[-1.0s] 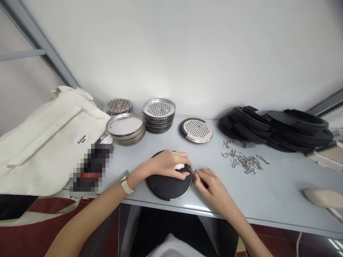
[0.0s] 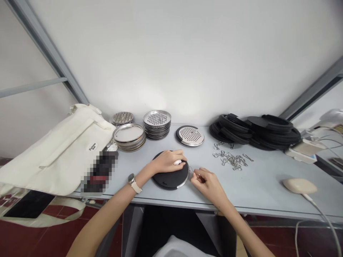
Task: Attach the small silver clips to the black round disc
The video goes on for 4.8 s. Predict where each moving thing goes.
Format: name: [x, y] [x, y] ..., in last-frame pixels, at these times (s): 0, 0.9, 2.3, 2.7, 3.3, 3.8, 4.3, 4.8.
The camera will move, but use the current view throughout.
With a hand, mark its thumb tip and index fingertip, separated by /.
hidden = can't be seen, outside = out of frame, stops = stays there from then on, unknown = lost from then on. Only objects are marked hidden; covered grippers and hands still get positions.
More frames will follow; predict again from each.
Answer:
small silver clip: [191, 170] [191, 163] [182, 157] [185, 158] [185, 160] [186, 160] [182, 158] [185, 159]
left hand: [184, 166]/[187, 163] [159, 189]/[161, 169] [163, 189]/[167, 170] [163, 189]/[167, 169] [163, 187]/[166, 169] [162, 187]/[166, 170] [163, 187]/[166, 169] [184, 169]/[184, 157]
right hand: [193, 175]/[202, 183] [194, 168]/[197, 175] [187, 158]/[190, 165] [189, 160]/[192, 168] [188, 164]/[193, 170] [188, 163]/[192, 169] [189, 161]/[188, 165] [188, 160]/[189, 166]

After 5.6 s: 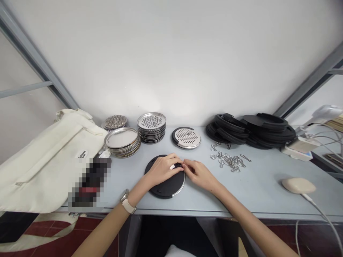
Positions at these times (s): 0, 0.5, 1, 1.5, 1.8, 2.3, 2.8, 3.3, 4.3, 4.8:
black round disc with perforated metal face: [165, 176] [164, 177] [164, 177] [164, 177] [166, 176] [175, 168] [176, 162] [182, 159] [202, 147] [195, 137]
left hand: [182, 168]/[184, 165] [182, 168]/[183, 161] [181, 170]/[182, 163] [151, 197]/[152, 167] [152, 191]/[154, 167] [165, 167]/[163, 152] [163, 157]/[163, 150] [167, 158]/[167, 147] [164, 155]/[167, 153] [163, 155]/[167, 153]
right hand: [184, 165]/[185, 172] [182, 165]/[180, 172] [182, 166]/[183, 173] [182, 166]/[186, 174] [184, 165]/[186, 174] [189, 169]/[186, 172] [184, 180]/[188, 173] [190, 169]/[195, 171] [211, 140]/[213, 123] [201, 125]/[197, 119]

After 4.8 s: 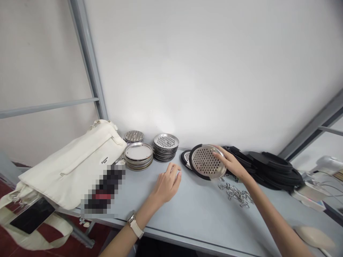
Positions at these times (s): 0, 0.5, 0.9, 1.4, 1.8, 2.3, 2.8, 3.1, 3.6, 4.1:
black round disc with perforated metal face: [208, 162] [201, 158] [196, 156] stops
plain silver round tray: [138, 151] [138, 151] [138, 151] [138, 151] [138, 151] [138, 151] [139, 150] [140, 144] [185, 191] [186, 192]
left hand: [179, 173]/[181, 172] [179, 173]/[181, 174] [180, 177]/[180, 179] [185, 184]/[183, 185] [182, 183]/[182, 187] [161, 164]/[160, 160] [149, 157]/[146, 157] [150, 155]/[148, 154] [186, 209]/[187, 210] [160, 156]/[160, 153]

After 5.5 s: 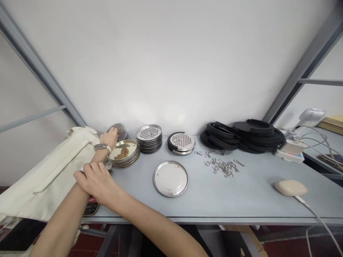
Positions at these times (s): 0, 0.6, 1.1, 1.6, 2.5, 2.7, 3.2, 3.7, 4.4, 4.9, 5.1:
spiked metal mesh insert: [117, 132] [142, 133] [172, 179] [170, 178] [165, 174] [168, 176] [168, 175] stops
left hand: [119, 135]/[117, 132] [149, 142]/[144, 137] [172, 193]/[171, 187] unknown
right hand: [89, 184]/[82, 176] [79, 205]/[75, 203] [96, 218]/[92, 212] [149, 196]/[150, 180] [178, 156]/[180, 161] [178, 160]/[178, 162] [178, 162]/[178, 162] [179, 163]/[176, 165] stops

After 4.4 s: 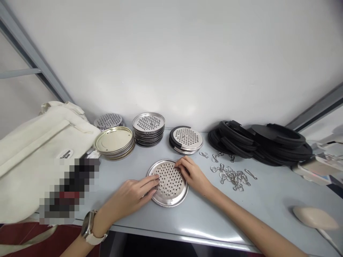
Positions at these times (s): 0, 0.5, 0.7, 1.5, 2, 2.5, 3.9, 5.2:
plain silver round tray: [167, 183] [167, 183] [167, 183] [167, 183] [167, 185] [169, 191] stops
spiked metal mesh insert: [168, 180] [167, 183] [167, 184] [164, 185] [167, 186] [169, 194] [167, 190] [169, 190]
left hand: [152, 192]/[160, 183] [152, 192]/[159, 184] [152, 192]/[158, 185] [148, 182]/[148, 180] [152, 181]/[151, 174] [172, 224]/[169, 173] [171, 225]/[170, 180] [166, 211]/[161, 165]
right hand: [182, 166]/[176, 168] [182, 167]/[175, 169] [181, 166]/[175, 169] [166, 192]/[158, 173] [182, 170]/[177, 165] [178, 176]/[174, 175] [175, 179]/[171, 176] [176, 174]/[175, 170]

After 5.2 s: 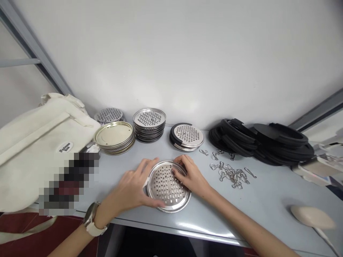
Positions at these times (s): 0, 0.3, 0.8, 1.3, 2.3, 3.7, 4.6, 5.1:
plain silver round tray: [169, 186] [170, 186] [173, 184] [173, 183] [177, 189] stops
spiked metal mesh insert: [169, 185] [170, 186] [173, 182] [173, 182] [176, 187] [176, 187] hidden hidden
perforated silver round lid: [150, 118] [150, 118] [150, 118] [150, 118] [151, 118] [169, 157] [173, 178] [172, 180]
left hand: [165, 206]/[161, 161] [161, 213]/[162, 164] [165, 209]/[165, 164] [163, 206]/[164, 165] [147, 127]/[149, 124] [147, 152]/[145, 156] [156, 179]/[148, 191] [156, 182]/[148, 190]
right hand: [176, 169]/[175, 166] [178, 168]/[176, 165] [179, 167]/[178, 168] [179, 166]/[179, 168] [181, 163]/[178, 165] [195, 154]/[183, 152] [185, 165]/[185, 167] [184, 166]/[185, 168]

